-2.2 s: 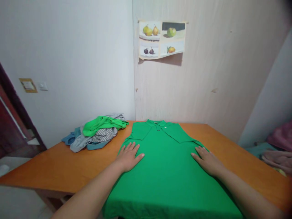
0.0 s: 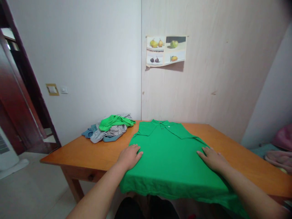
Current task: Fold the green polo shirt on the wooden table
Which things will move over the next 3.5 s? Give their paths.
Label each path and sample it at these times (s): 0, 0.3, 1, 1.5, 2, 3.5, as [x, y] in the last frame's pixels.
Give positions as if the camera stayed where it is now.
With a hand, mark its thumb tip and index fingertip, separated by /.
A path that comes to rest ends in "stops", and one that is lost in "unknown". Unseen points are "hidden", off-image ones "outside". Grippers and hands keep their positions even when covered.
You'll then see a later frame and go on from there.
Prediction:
left hand: [143, 153]/[141, 149] [142, 153]/[141, 148] [143, 153]/[141, 149] [143, 154]/[142, 151] [143, 154]/[141, 150] [146, 164]/[143, 152]
right hand: [198, 153]/[202, 149] [186, 158]/[189, 151] [197, 157]/[200, 151] [198, 159]/[198, 154] [198, 158]/[200, 152] [179, 163]/[181, 153]

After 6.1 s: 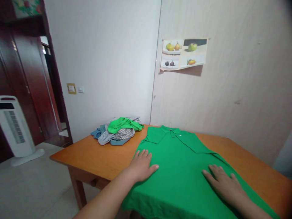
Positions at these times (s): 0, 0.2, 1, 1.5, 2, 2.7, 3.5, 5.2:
green polo shirt: [178, 168] [178, 168] [178, 168] [178, 168] [178, 168] [178, 168] [182, 178] outside
left hand: [159, 166]/[153, 155] [164, 164]/[158, 153] [156, 159]/[150, 150] unknown
right hand: [205, 175]/[206, 168] [188, 172]/[189, 163] [193, 172]/[194, 163] [209, 170]/[212, 163] [190, 178]/[191, 166] [219, 183]/[224, 175] [262, 212]/[251, 200] unknown

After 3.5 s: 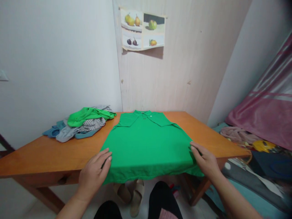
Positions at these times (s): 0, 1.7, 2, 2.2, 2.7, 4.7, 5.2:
green polo shirt: [148, 146] [146, 167] [144, 159] [146, 151] [148, 128] stops
left hand: [112, 160]/[113, 155] [29, 205]/[34, 191] [2, 198]/[10, 178] [19, 170]/[33, 156] [77, 113]/[82, 107] [115, 112]/[113, 112] [132, 117]/[132, 116]

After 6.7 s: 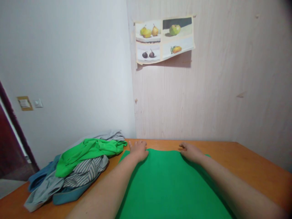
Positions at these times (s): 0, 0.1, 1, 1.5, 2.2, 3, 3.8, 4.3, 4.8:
green polo shirt: [168, 184] [168, 185] [171, 191] stops
left hand: [146, 150]/[146, 147] [147, 151]/[148, 146] [161, 162]/[156, 153] unknown
right hand: [183, 150]/[180, 148] [182, 151]/[179, 148] [171, 162]/[174, 152] [198, 161]/[201, 155] [201, 170]/[206, 161] [198, 168]/[203, 160] [198, 167]/[203, 159] [199, 168]/[204, 159] [160, 208]/[164, 180]

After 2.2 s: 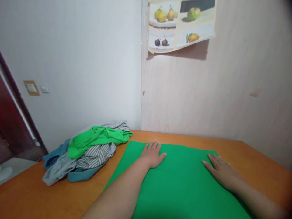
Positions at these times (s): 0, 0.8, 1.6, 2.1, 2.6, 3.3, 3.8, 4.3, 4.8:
green polo shirt: [176, 178] [176, 178] [176, 178] [176, 178] [176, 178] [176, 178] [176, 178] [169, 180] [175, 201]
left hand: [167, 154]/[160, 144] [152, 148]/[146, 142] [140, 165]/[135, 156] [145, 174]/[137, 160] [155, 188]/[152, 166] unknown
right hand: [204, 163]/[208, 155] [201, 161]/[206, 154] [201, 160]/[205, 154] [202, 161]/[207, 154] [166, 192]/[169, 169] [249, 199]/[247, 189] outside outside outside

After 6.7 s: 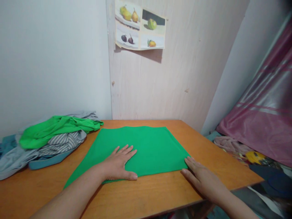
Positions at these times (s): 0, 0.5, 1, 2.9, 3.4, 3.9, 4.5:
right hand: [183, 170]/[185, 160] [179, 160]/[179, 157] [166, 157]/[169, 148] [165, 154]/[166, 146] unknown

